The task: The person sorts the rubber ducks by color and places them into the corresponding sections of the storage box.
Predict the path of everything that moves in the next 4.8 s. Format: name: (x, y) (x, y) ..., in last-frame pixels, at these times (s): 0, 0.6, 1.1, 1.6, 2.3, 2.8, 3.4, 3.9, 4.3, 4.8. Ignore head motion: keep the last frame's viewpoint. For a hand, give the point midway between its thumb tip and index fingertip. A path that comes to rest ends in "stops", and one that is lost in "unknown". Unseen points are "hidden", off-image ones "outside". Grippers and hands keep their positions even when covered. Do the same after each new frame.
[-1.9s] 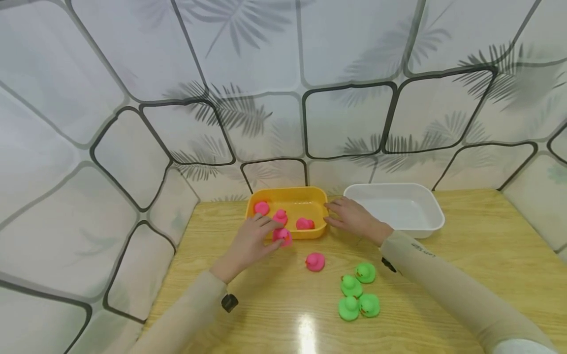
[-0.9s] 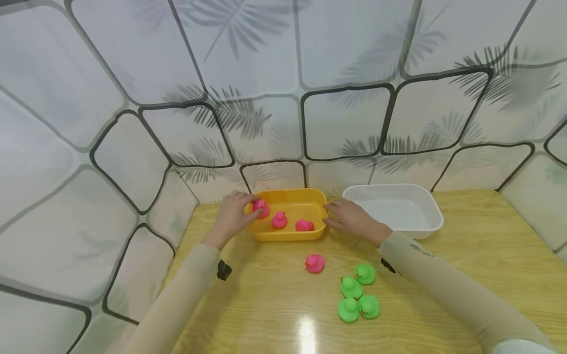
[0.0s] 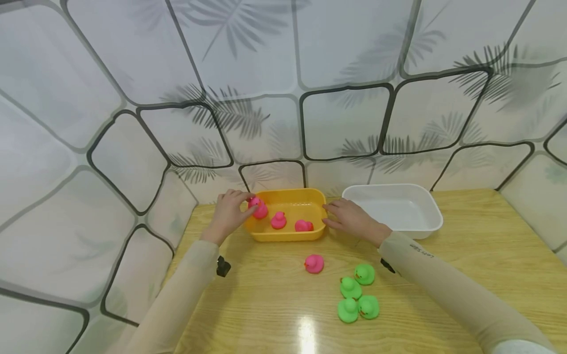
pink rubber duck: (254, 205) (271, 229) stops
left hand: (257, 202) (257, 209) (265, 221) (280, 238) (297, 256) (306, 261) (310, 259) (312, 263) (312, 265) (313, 268)

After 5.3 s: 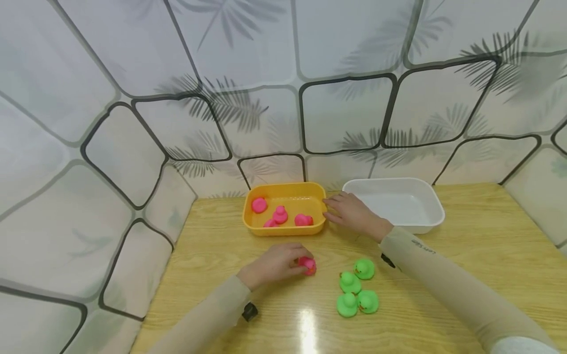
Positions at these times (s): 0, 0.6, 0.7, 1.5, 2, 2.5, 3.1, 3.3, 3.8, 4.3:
pink rubber duck: (307, 265) (299, 259) (297, 256) (283, 223) (275, 206) (271, 195) (271, 190) (270, 188) (282, 202) (282, 202)
left hand: (311, 265) (303, 257) (301, 254) (288, 220) (279, 205) (275, 194) (275, 187) (274, 186) (274, 190) (282, 200)

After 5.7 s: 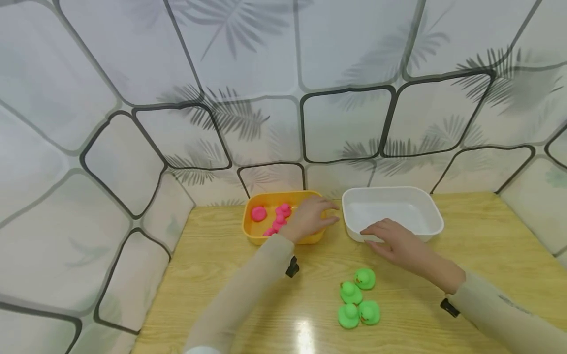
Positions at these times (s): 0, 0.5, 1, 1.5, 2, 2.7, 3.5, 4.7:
green rubber duck: (365, 278) (365, 278) (364, 279) (372, 280) (374, 281) (388, 252) (387, 221) (380, 195)
left hand: (338, 214) (348, 215) stops
right hand: (364, 239) (364, 261) (360, 275) (367, 277) (370, 278) (386, 250) (387, 220) (376, 194)

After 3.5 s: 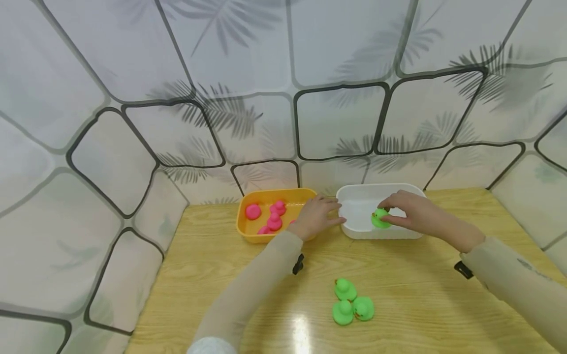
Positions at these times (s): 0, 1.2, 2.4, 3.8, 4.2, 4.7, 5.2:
green rubber duck: (381, 218) (373, 193) (361, 208) stops
right hand: (381, 217) (370, 191) (364, 193) (362, 266) (358, 294) (357, 309) (358, 314)

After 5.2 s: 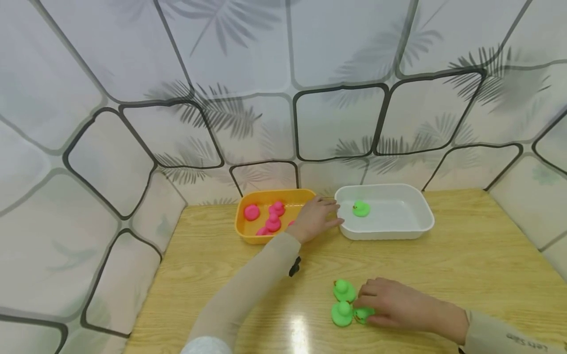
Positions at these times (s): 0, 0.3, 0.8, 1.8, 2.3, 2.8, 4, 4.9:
green rubber duck: (363, 313) (369, 310) (378, 297) (396, 244) (400, 221) (399, 207) (399, 199) (393, 225)
right hand: (357, 315) (361, 311) (371, 297) (387, 242) (396, 219) (394, 206) (390, 195) (383, 196)

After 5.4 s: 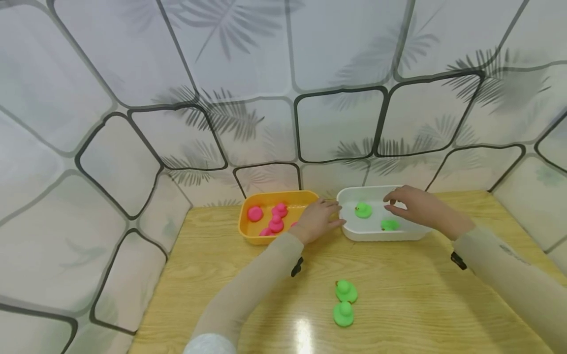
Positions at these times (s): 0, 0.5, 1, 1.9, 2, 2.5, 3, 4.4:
green rubber duck: (346, 291) (346, 291) (346, 291) (346, 291) (346, 291) (345, 290) (351, 288) (398, 243)
right hand: (384, 207) (380, 227) (368, 246) (339, 280) (338, 282) (336, 287) (345, 285) (392, 239)

